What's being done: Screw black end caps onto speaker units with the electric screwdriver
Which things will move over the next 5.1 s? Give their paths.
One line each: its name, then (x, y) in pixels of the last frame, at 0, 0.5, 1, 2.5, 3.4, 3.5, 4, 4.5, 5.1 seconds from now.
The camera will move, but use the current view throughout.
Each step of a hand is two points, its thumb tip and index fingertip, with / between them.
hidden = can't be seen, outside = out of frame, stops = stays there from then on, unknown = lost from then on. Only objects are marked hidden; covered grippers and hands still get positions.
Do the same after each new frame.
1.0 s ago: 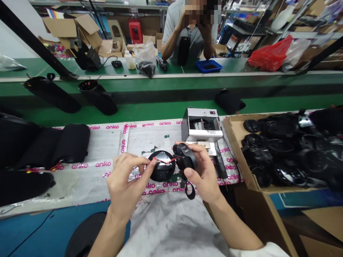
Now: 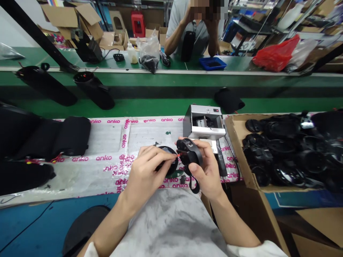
black end cap with strap: (189, 153) (188, 156) (164, 161) (166, 160) (166, 160) (167, 160) (168, 160) stops
black electric screwdriver: (221, 162) (221, 162) (221, 162) (221, 162) (221, 162) (221, 162) (221, 162) (221, 162) (276, 162)
left hand: (171, 158)/(176, 159) (171, 156)/(171, 156) (165, 162)/(166, 153) (152, 160)/(160, 147) (157, 147)/(172, 146) (157, 147)/(173, 146) (163, 144)/(175, 148) (167, 144)/(180, 152) (170, 143)/(181, 153)
right hand: (188, 163)/(190, 143) (182, 167)/(188, 142) (148, 183)/(165, 141) (175, 165)/(179, 150) (174, 166)/(177, 151) (175, 166)/(177, 151) (178, 166)/(180, 152) (224, 148)/(224, 145) (301, 151)/(258, 143)

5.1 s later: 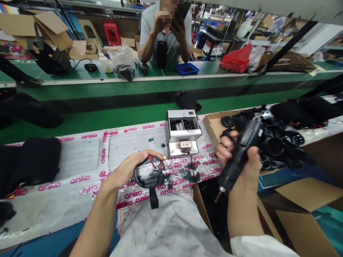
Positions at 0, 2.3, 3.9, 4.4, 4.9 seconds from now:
black cylindrical speaker unit: (149, 173) (151, 173) (155, 170) stops
black end cap with strap: (148, 172) (151, 171) (155, 168) stops
black electric screwdriver: (241, 155) (164, 135) (239, 149) hidden hidden
left hand: (149, 152)/(162, 159) (152, 153)/(162, 164) (169, 181)/(146, 154) stops

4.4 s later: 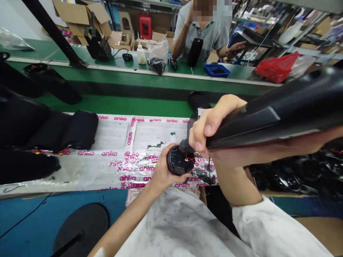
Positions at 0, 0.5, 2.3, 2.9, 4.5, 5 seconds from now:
black electric screwdriver: hidden (223, 109) (281, 158) (270, 153) hidden (261, 145)

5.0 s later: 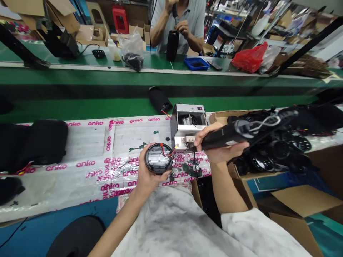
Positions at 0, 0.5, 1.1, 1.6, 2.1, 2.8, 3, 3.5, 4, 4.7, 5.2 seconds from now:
black cylindrical speaker unit: (159, 159) (158, 160) (157, 160) hidden hidden (104, 90) (104, 89) (89, 89) stops
black end cap with strap: (159, 158) (157, 159) (156, 159) hidden hidden (99, 80) (93, 76) (77, 75) stops
black electric screwdriver: (228, 136) (223, 124) (195, 133) (183, 145) (174, 155) (210, 155) (208, 153) (207, 156) stops
black cylindrical speaker unit: (160, 100) (160, 100) (160, 100) (160, 100) (160, 100) (160, 100) (160, 100) (154, 97) (156, 121) (147, 156) (147, 158)
black end cap with strap: hidden hidden hidden hidden hidden hidden hidden hidden (240, 145) (175, 166) (171, 164)

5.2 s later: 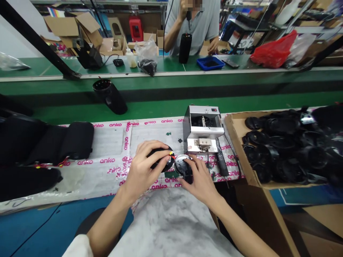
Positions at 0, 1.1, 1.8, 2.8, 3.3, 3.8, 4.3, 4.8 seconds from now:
black end cap with strap: (183, 166) hidden (188, 150) (181, 157) (166, 164) (164, 161) stops
left hand: (166, 157)/(171, 156) (172, 155)/(172, 157) (174, 155)/(175, 156) (171, 159)/(170, 158) (161, 161)/(160, 156) (153, 159)/(162, 146) (150, 164)/(155, 156) (161, 144)/(164, 148)

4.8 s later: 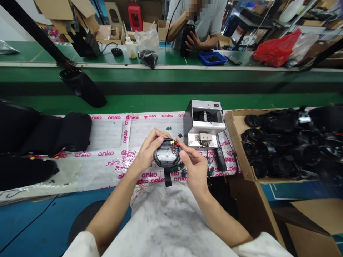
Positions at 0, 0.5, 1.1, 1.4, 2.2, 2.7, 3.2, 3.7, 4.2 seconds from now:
black electric screwdriver: (220, 156) (220, 156) (220, 156) (234, 154) (283, 145) (249, 135) (297, 138) hidden (177, 105)
black cylindrical speaker unit: (167, 156) (166, 155) (167, 156) (167, 156) (169, 156) (173, 157) stops
black end cap with strap: (167, 153) (166, 153) (167, 154) (167, 154) (170, 155) (173, 156) stops
left hand: (163, 137)/(165, 142) (163, 137)/(176, 141) (166, 138)/(177, 144) (163, 138)/(176, 144) (162, 140)/(176, 143) (168, 140)/(181, 145) (167, 138)/(182, 145) (166, 138)/(172, 153) (167, 144)/(170, 152)
right hand: (178, 150)/(177, 145) (172, 168)/(177, 144) (172, 169)/(176, 146) (209, 143)/(204, 142) outside/(290, 126) (286, 145)/(216, 131) unknown

